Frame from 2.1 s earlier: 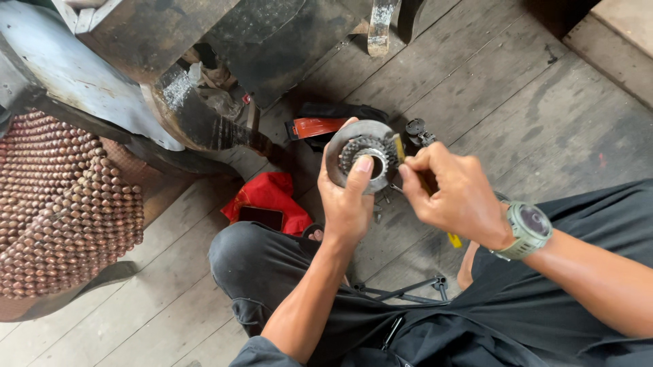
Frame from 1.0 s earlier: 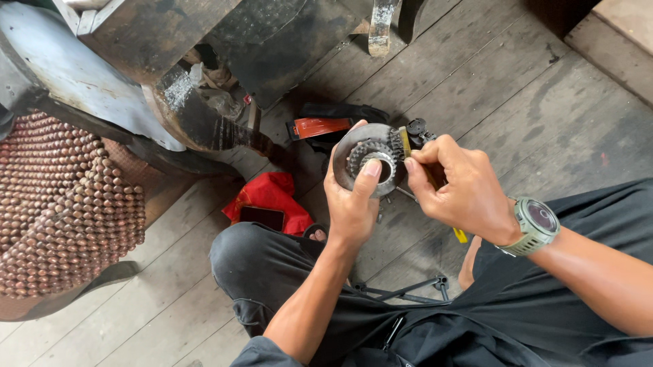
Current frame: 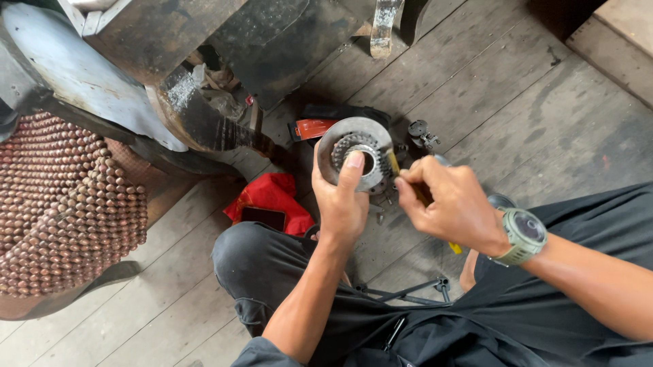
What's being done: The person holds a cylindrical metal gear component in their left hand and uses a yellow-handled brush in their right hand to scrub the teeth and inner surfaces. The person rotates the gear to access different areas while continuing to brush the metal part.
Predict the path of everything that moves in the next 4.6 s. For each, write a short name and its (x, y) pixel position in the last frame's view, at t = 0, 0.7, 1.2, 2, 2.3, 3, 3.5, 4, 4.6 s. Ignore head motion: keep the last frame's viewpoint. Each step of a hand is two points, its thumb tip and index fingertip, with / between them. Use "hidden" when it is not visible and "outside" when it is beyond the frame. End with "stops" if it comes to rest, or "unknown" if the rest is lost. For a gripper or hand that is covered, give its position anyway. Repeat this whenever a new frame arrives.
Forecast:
cylindrical metal gear assembly: (355, 154) (358, 153) (360, 155) (361, 156) (359, 157) (365, 157) (364, 155) (364, 147) (371, 155)
yellow-handled wire brush: (394, 164) (397, 163) (400, 158) (400, 157) (400, 162) (403, 156) (459, 99) (403, 151) (409, 144)
left hand: (356, 157)/(341, 131) (359, 154)/(348, 138) (363, 157)/(352, 139) (364, 157)/(351, 137) (364, 157)/(351, 140) (369, 158)/(355, 137) (360, 156)/(356, 135) (367, 153)/(352, 133) (378, 159)/(364, 137)
right hand: (396, 181)/(409, 183) (399, 178)/(413, 181) (403, 173)/(416, 175) (405, 172)/(416, 175) (406, 176)/(416, 178) (404, 171)/(418, 174) (460, 114)/(472, 117) (411, 167)/(416, 165) (420, 160)/(426, 159)

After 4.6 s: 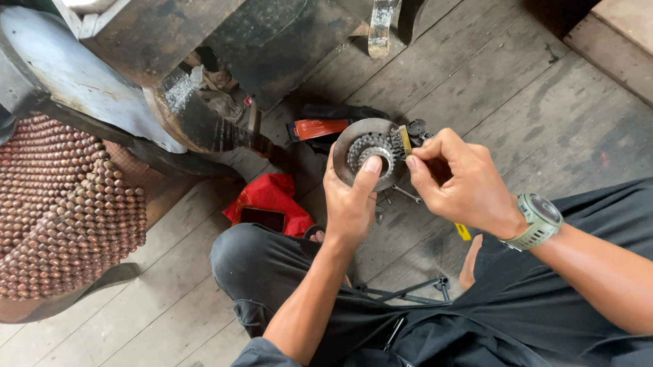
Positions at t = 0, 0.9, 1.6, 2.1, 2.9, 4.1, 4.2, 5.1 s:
left hand: (375, 159)/(361, 137) (369, 160)/(346, 129) (370, 161)/(337, 127) (383, 170)/(348, 134) (381, 166)/(348, 131) (374, 163)/(339, 130) (384, 168)/(350, 134) (377, 164)/(343, 130)
right hand: (417, 160)/(423, 158) (411, 159)/(419, 158) (407, 164)/(416, 171) (409, 159)/(419, 168) (409, 162)/(421, 174) stops

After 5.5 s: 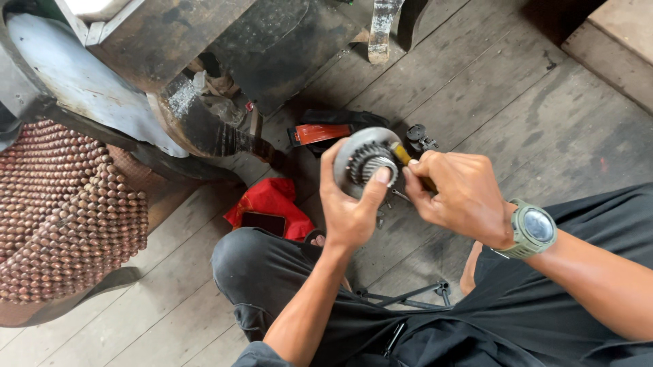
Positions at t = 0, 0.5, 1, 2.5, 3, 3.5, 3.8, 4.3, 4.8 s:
yellow-handled wire brush: (404, 155) (404, 155) (404, 154) (407, 152) (443, 114) (404, 149) stops
left hand: (382, 173)/(349, 139) (379, 170)/(345, 134) (386, 172)/(355, 136) (397, 176)/(369, 137) (380, 174)/(355, 144) (372, 163)/(346, 131) (374, 161)/(348, 131) (389, 169)/(361, 137) (383, 168)/(355, 134)
right hand: (407, 165)/(418, 176) (409, 165)/(419, 177) (410, 165)/(420, 177) (414, 162)/(424, 176) (450, 135)/(461, 130) (414, 161)/(420, 161) (413, 164)/(416, 171) (414, 157)/(419, 169) (414, 160)/(421, 175)

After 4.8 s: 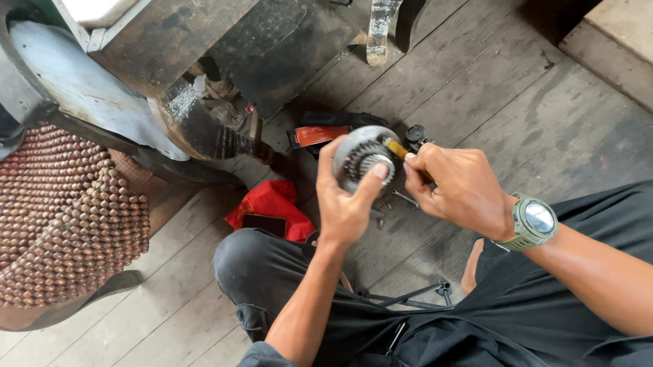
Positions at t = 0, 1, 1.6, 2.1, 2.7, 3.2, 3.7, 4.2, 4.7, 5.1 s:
cylindrical metal gear assembly: (367, 161) (372, 164) (367, 163) (363, 162) (377, 169) (374, 164) (364, 161) (366, 163) (379, 170) (375, 168)
yellow-handled wire brush: (399, 151) (399, 152) (398, 154) (400, 155) (399, 153) (431, 122) (400, 149) stops
left hand: (381, 169)/(352, 136) (387, 173)/(361, 140) (382, 172)/(356, 138) (377, 168)/(349, 135) (396, 178)/(371, 141) (382, 174)/(357, 147) (374, 163)/(344, 136) (387, 170)/(358, 132) (398, 177)/(370, 137) (395, 176)/(369, 135)
right hand: (411, 161)/(419, 175) (413, 161)/(420, 176) (410, 163)/(420, 179) (407, 165)/(421, 178) (413, 163)/(424, 181) (438, 143)/(450, 134) (410, 159)/(419, 161) (411, 162)/(418, 174) (411, 162)/(422, 179) (410, 163)/(423, 180)

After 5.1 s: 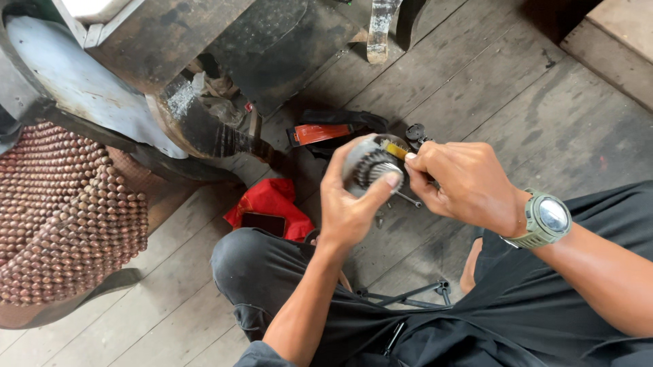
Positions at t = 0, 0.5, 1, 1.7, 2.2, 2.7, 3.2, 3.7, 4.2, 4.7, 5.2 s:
cylindrical metal gear assembly: (375, 167) (368, 165) (374, 160) (378, 167) (366, 164) (384, 174) (376, 169) (386, 177) (378, 173) (387, 179) (378, 174)
yellow-handled wire brush: (398, 151) (396, 154) (439, 114) (396, 150) (396, 152) (396, 156) (399, 153) (397, 158) (401, 154) (396, 159) (401, 154)
left hand: (396, 175)/(370, 134) (388, 174)/(361, 134) (380, 166)/(360, 137) (403, 179)/(377, 141) (389, 172)/(366, 137) (407, 184)/(387, 146) (399, 180)/(380, 144) (410, 190)/(394, 152) (403, 183)/(385, 148) (413, 190)/(396, 156) (403, 186)/(389, 151)
right hand: (411, 162)/(424, 180) (411, 163)/(421, 181) (448, 134)/(455, 127) (407, 165)/(421, 178) (412, 161)/(424, 177) (412, 165)/(430, 182) (416, 163)/(435, 181) (413, 169)/(432, 184) (417, 163)/(440, 179) (412, 168)/(433, 184) (419, 161)/(441, 179)

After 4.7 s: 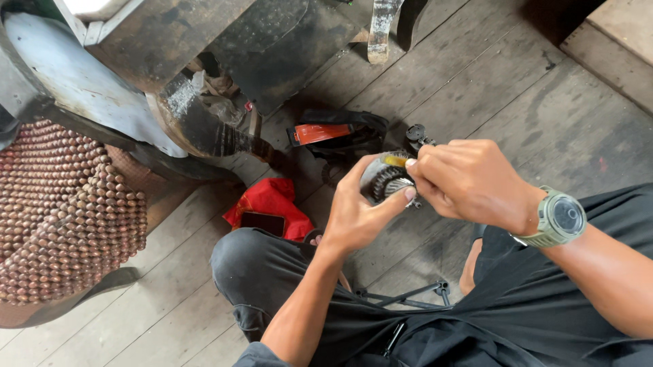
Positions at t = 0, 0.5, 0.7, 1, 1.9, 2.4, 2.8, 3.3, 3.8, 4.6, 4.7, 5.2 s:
yellow-handled wire brush: (398, 161) (404, 156) (398, 165) (396, 168) (401, 167) (397, 172) (404, 164) (394, 178) (405, 167) (397, 177) stops
left hand: (415, 192)/(398, 158) (405, 188)/(391, 153) (412, 194)/(397, 161) (415, 199)/(404, 168) (407, 194)/(396, 167) (412, 201)/(401, 173) (411, 199)/(400, 170) (412, 200)/(403, 172) (413, 200)/(402, 173) (411, 201)/(401, 176) (411, 199)/(401, 170) (408, 197)/(399, 168)
right hand: (414, 170)/(435, 187) (421, 164)/(443, 181) (415, 172)/(436, 189) (413, 175)/(432, 190) (417, 174)/(441, 182) (413, 182)/(433, 187) (422, 171)/(446, 177) (413, 189)/(416, 185) (421, 175)/(441, 179) (415, 187)/(422, 184) stops

